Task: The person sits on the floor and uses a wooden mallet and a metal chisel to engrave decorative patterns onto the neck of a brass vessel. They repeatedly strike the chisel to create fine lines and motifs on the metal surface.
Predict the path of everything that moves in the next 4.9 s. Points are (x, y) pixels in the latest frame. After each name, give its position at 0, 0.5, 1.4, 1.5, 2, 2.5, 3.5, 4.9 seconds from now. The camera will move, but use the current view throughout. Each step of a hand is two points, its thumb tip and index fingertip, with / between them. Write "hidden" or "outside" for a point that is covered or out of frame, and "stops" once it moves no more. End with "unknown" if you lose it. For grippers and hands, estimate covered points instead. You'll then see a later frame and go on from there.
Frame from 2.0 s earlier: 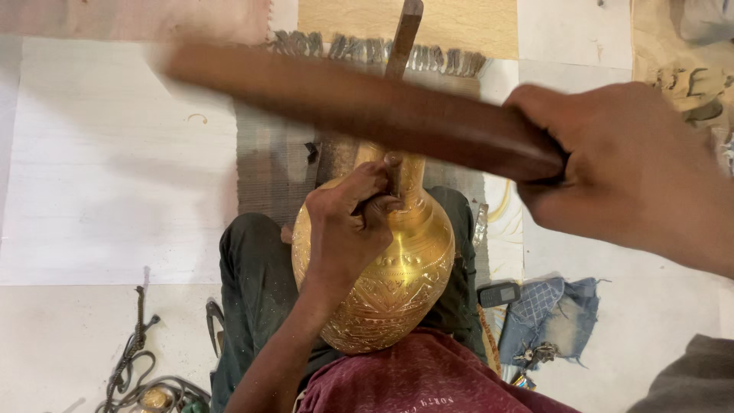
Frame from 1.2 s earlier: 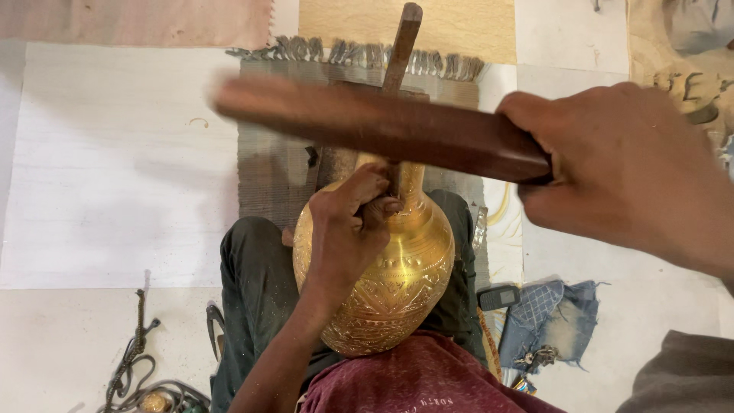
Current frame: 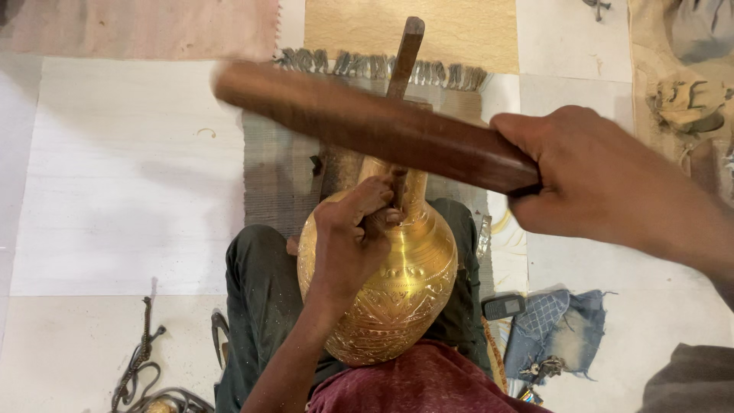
long wooden mallet: (378, 126) (469, 116) (335, 81) (367, 149) (360, 156) (341, 86) (388, 160) (412, 141)
small metal chisel: (397, 190) (385, 192) (373, 192) (373, 196) (372, 201) (369, 197) (378, 201) (389, 195)
left hand: (389, 204)/(395, 199) (389, 206)/(391, 175) (369, 205)/(378, 190) (369, 203)/(376, 195) (367, 207)/(376, 190) (357, 215)/(359, 180) (361, 209)/(380, 181) (358, 221)/(383, 191)
right hand: (532, 202)/(524, 184) (467, 224)/(475, 211) (484, 192)/(468, 168) (505, 186)/(491, 161) (489, 191)/(467, 163) (476, 190)/(462, 167) (488, 220)/(479, 194) (492, 233)/(490, 209)

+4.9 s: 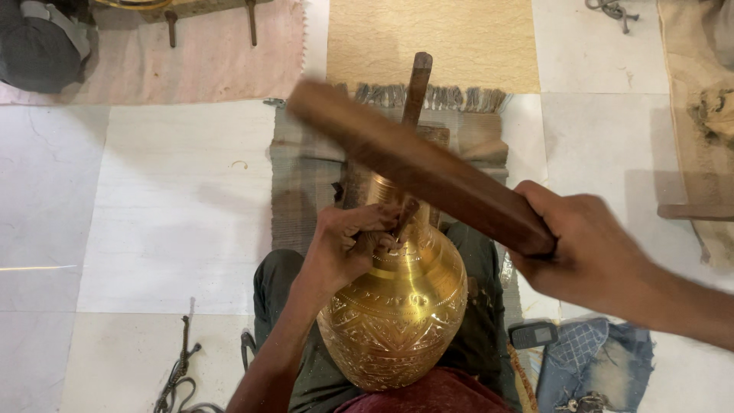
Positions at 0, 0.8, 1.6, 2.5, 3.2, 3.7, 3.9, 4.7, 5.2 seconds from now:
long wooden mallet: (422, 170) (457, 200) (451, 86) (392, 162) (416, 132) (440, 153) (443, 152) (455, 173) (562, 63)
small metal chisel: (404, 220) (406, 224) (400, 215) (399, 213) (407, 215) (417, 212) (418, 211) (424, 214) (415, 214)
left hand: (374, 246)/(397, 217) (383, 238)/(407, 223) (379, 233)/(395, 200) (374, 242)/(398, 201) (373, 238)/(400, 199) (383, 241)/(408, 211) (388, 228)/(411, 212) (388, 225)/(419, 212) (388, 221)/(410, 212)
right hand: (505, 259)/(502, 235) (547, 273)/(545, 245) (481, 208)/(486, 176) (504, 209)/(486, 182) (523, 235)/(513, 208) (529, 229)/(538, 208) (527, 229)/(540, 210) (538, 237)/(544, 216) (525, 202)/(537, 189)

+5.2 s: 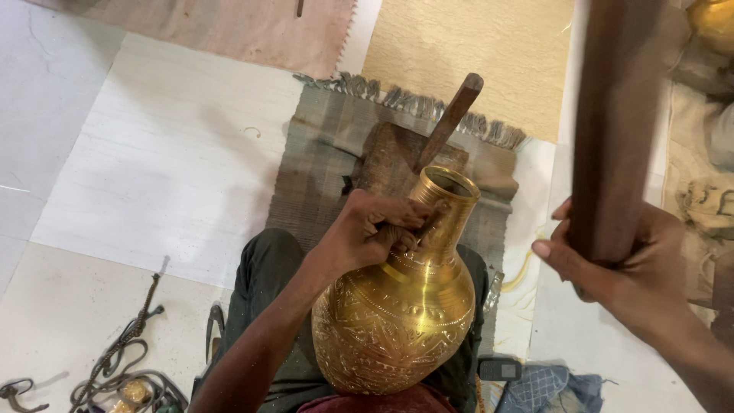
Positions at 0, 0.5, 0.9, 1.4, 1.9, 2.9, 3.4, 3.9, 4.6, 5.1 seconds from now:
long wooden mallet: (614, 120) (531, 124) (528, 143) (481, 193) (471, 211) (543, 188) (447, 159) (411, 161) (431, 92) (399, 105)
small metal chisel: (428, 226) (434, 225) (437, 227) (442, 230) (432, 239) (405, 199) (411, 215) (405, 215) stops
left hand: (398, 226)/(426, 223) (396, 228)/(431, 214) (399, 227)/(435, 217) (401, 225)/(438, 224) (402, 231)/(430, 219) (406, 219)/(414, 194) (401, 233)/(422, 208) (401, 233)/(415, 218) stops
right hand: (542, 241)/(555, 231) (529, 267)/(544, 252) (542, 287)/(546, 266) (545, 284)/(559, 261) (541, 293)/(551, 271) (526, 297)/(537, 273) (517, 257)/(510, 208) (522, 225)/(513, 206) (488, 202)/(488, 171) (492, 207)/(479, 176)

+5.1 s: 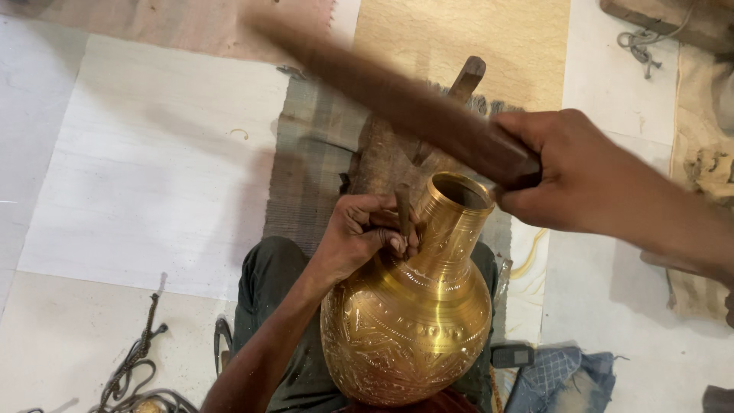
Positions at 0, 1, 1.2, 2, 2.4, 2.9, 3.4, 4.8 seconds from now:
long wooden mallet: (396, 101) (420, 132) (429, 105) (433, 147) (473, 124) (457, 150) (452, 160) (478, 180)
small metal chisel: (404, 216) (416, 216) (418, 218) (421, 215) (424, 220) (433, 219) (437, 215) (441, 222)
left hand: (401, 234)/(415, 219) (404, 238)/(425, 222) (407, 235)/(427, 222) (408, 234)/(426, 221) (411, 233)/(431, 220) (411, 236)/(435, 219) (427, 229)/(440, 218) (431, 233)/(441, 223)
right hand: (503, 207)/(487, 173) (524, 220)/(524, 198) (522, 224)/(526, 203) (538, 222)/(543, 200) (550, 226)/(541, 200) (552, 234)/(546, 207) (557, 230)/(546, 206) (567, 251)/(567, 222)

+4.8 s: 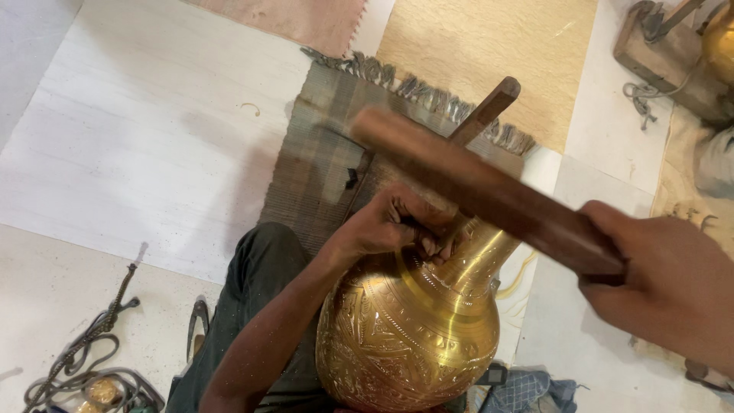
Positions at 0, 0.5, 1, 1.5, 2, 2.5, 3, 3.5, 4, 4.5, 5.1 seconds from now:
long wooden mallet: (491, 197) (531, 154) (504, 214) (510, 208) (579, 200) (463, 187) (459, 110) (453, 111) (502, 99) (436, 130) (502, 284)
small metal chisel: (451, 233) (456, 232) (452, 242) (451, 240) (439, 218) (429, 230) stops
left hand: (439, 243)/(450, 234) (443, 240)/(455, 235) (436, 244)/(454, 217) (445, 240)/(450, 238) (435, 240)/(455, 220) (421, 228)/(436, 231) (419, 222)/(435, 233) (417, 223)/(437, 230) (419, 224)/(439, 227) (419, 225)/(433, 235) (418, 244)/(439, 231)
right hand: (568, 279)/(572, 251) (580, 273)/(594, 248) (588, 290)/(600, 263) (613, 311)/(615, 275) (530, 298)/(540, 276) (526, 290)/(525, 248) (533, 230)/(540, 204) (531, 235)/(531, 198) (534, 221)/(541, 196) (558, 260)/(551, 227) (459, 336)/(467, 329)

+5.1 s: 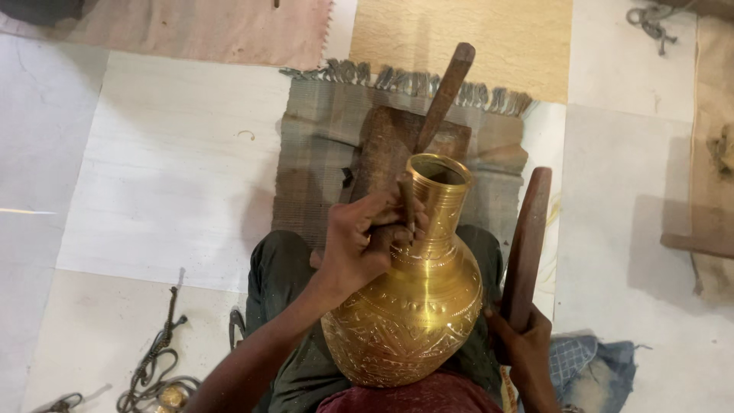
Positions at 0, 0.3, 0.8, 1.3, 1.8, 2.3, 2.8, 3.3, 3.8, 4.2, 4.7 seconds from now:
long wooden mallet: (525, 252) (513, 231) (428, 188) (401, 169) (399, 166) (397, 145) (536, 252) (491, 266) (532, 258) (497, 238) (500, 228)
small metal chisel: (408, 204) (405, 222) (398, 221) (399, 216) (400, 213) (400, 210) (401, 199) (429, 217) (434, 210) (416, 215) (416, 215)
engraved brass vessel: (406, 285) (404, 284) (399, 286) (400, 286) (400, 284) (399, 283) (401, 285) (389, 279) stops
left hand: (404, 225)/(418, 208) (391, 224)/(406, 220) (376, 217)/(393, 208) (377, 221)/(400, 195) (376, 218)/(400, 195) (371, 225)/(399, 197) (405, 214)/(411, 185) (392, 238)/(432, 199) (387, 243)/(427, 197) (380, 243)/(415, 198) (380, 239)/(414, 201)
right hand: (488, 311)/(497, 304) (487, 303)/(507, 285) (531, 249)/(512, 195) (535, 243)/(521, 217) (530, 236)/(515, 211) (544, 247)/(532, 230) (492, 297)/(499, 285) (488, 323)/(514, 290) (526, 320)/(567, 286) (542, 308)/(570, 258) (540, 295)/(575, 239)

